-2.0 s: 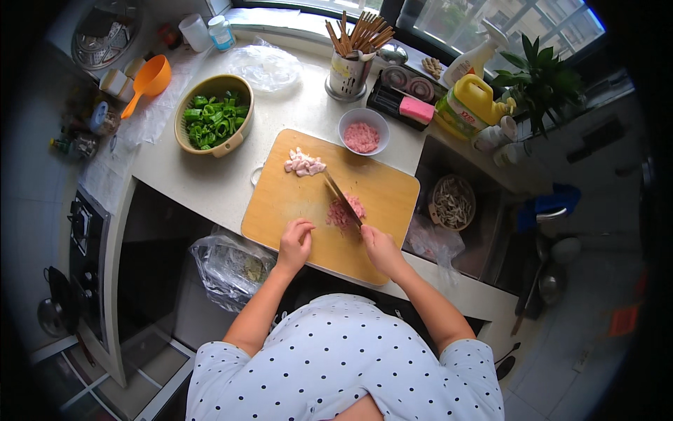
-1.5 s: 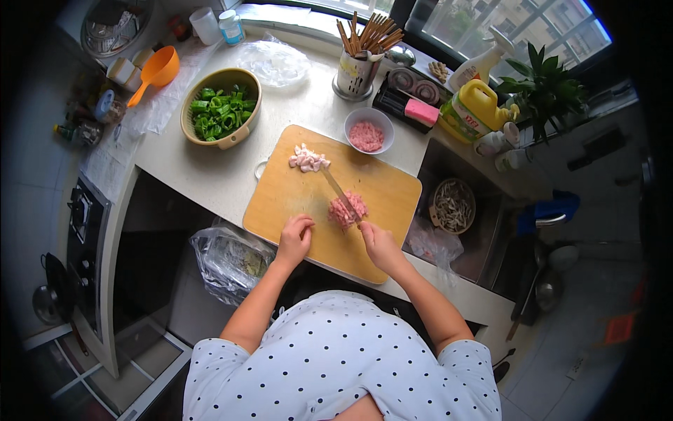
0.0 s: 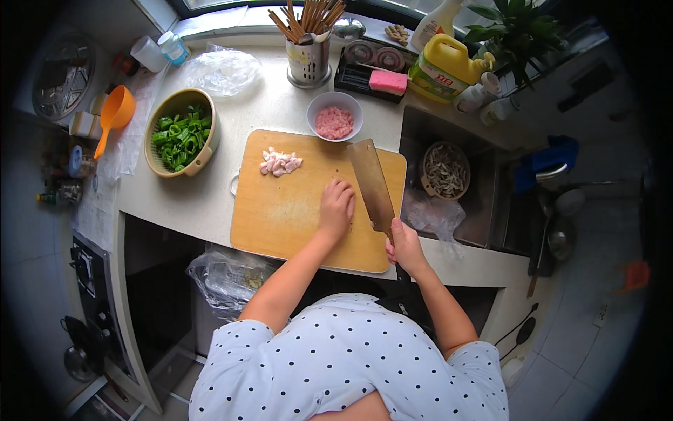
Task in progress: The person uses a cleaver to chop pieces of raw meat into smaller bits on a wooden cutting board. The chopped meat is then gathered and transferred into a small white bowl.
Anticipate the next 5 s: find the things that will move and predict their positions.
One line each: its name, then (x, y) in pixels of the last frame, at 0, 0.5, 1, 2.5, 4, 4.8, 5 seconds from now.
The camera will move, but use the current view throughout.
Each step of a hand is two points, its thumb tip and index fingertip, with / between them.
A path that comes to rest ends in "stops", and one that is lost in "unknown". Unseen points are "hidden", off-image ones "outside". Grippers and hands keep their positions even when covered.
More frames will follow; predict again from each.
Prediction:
steel cleaver with black handle: (375, 200) (353, 211) (369, 197) (347, 204) (332, 224) (327, 222) (310, 203)
pile of chopped pink meat: (339, 196) (322, 220) (309, 207) (305, 205) (311, 208) stops
left hand: (353, 199)/(351, 191) (331, 223)/(330, 205) (335, 229)/(345, 217) (321, 206)/(319, 201) (312, 210)/(312, 205) stops
right hand: (395, 218)/(380, 235) (365, 235)/(362, 244) (366, 225)/(367, 227) (356, 238)/(354, 238) (350, 243)/(347, 249) (343, 244)/(342, 249) (325, 226)/(325, 231)

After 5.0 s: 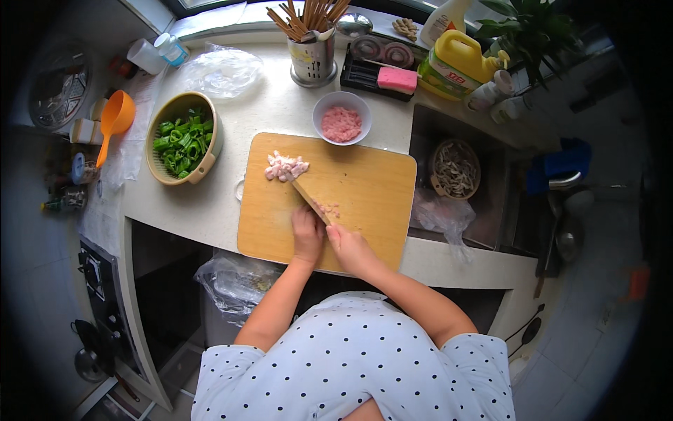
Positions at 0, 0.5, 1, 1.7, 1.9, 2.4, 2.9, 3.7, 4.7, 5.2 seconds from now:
steel cleaver with black handle: (317, 208) (334, 229) (337, 224) (344, 222) (350, 215) (336, 206) (353, 204) (356, 232) (338, 227) (313, 210)
left hand: (317, 216)/(318, 208) (316, 218)/(314, 212) (316, 214)/(315, 211) (321, 209)/(321, 207) (322, 209)/(321, 208) (329, 212)/(329, 210) (328, 217)/(325, 214) (335, 224)/(333, 219) (314, 225)/(311, 214) (317, 218)/(315, 208)
right hand: (332, 232)/(332, 236) (355, 250)/(354, 258) (355, 245)/(355, 254) (361, 240)/(360, 250) (370, 238)/(368, 249) (351, 230)/(351, 237) (369, 224)/(361, 234) (375, 255)/(374, 264) (358, 247)/(355, 252) (330, 232)/(330, 236)

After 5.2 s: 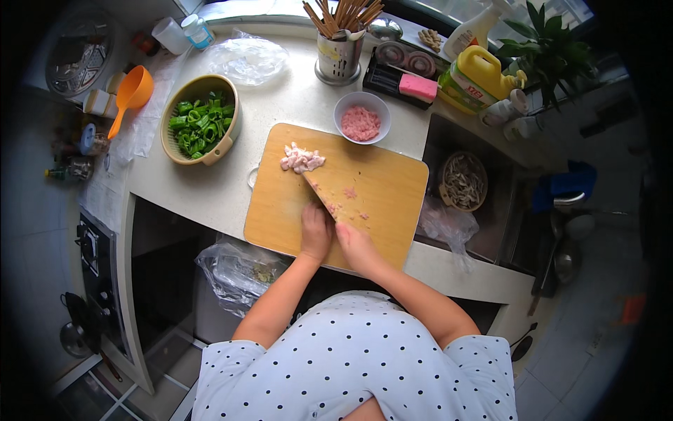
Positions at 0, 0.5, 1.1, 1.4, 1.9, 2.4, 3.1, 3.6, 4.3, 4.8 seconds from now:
steel cleaver with black handle: (324, 204) (352, 227) (335, 219) (348, 232) (331, 224) (331, 215) (321, 218) (358, 216) (377, 214) (381, 222)
pile of chopped pink meat: (325, 213) (324, 216) (325, 214) (324, 217) (326, 212) (323, 216) (326, 212) (327, 216) (313, 212) (338, 200)
left hand: (326, 214)/(325, 203) (329, 219)/(324, 209) (326, 221)/(325, 215) (319, 227)/(318, 217) (322, 221)/(322, 211) (318, 231)/(319, 220) (320, 227)/(319, 220) (314, 206)/(310, 192) (336, 227)/(356, 210) (330, 208)/(334, 184)
right hand: (339, 228)/(338, 232) (369, 251)/(367, 260) (353, 242)/(352, 251) (368, 256)/(367, 265) (348, 249)/(348, 255) (350, 239)/(349, 246) (342, 244)/(345, 253) (376, 242)/(377, 237) (400, 220)/(391, 244) (403, 233)/(395, 257)

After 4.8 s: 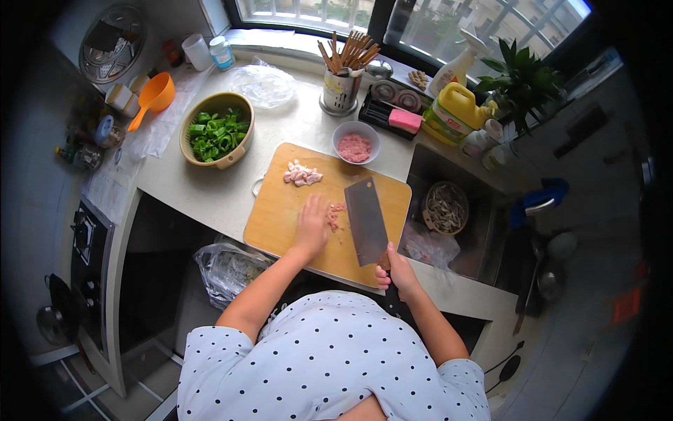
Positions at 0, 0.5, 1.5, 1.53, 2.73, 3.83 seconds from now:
steel cleaver with black handle: (369, 232) (360, 250) (353, 230) (364, 227) (343, 243) (381, 188)
pile of chopped pink meat: (331, 215) (325, 216) (324, 224) (324, 224) (329, 230) (354, 149)
left hand: (323, 222)/(329, 200) (339, 244)/(368, 237) (316, 216)/(309, 196) (319, 216)/(313, 196) (336, 226)/(326, 209) (368, 141)/(366, 141)
right hand: (388, 242)/(380, 263) (364, 271)/(368, 253) (370, 267)/(371, 246) (375, 264)/(377, 245) (345, 265)/(345, 272) (383, 205)/(382, 210)

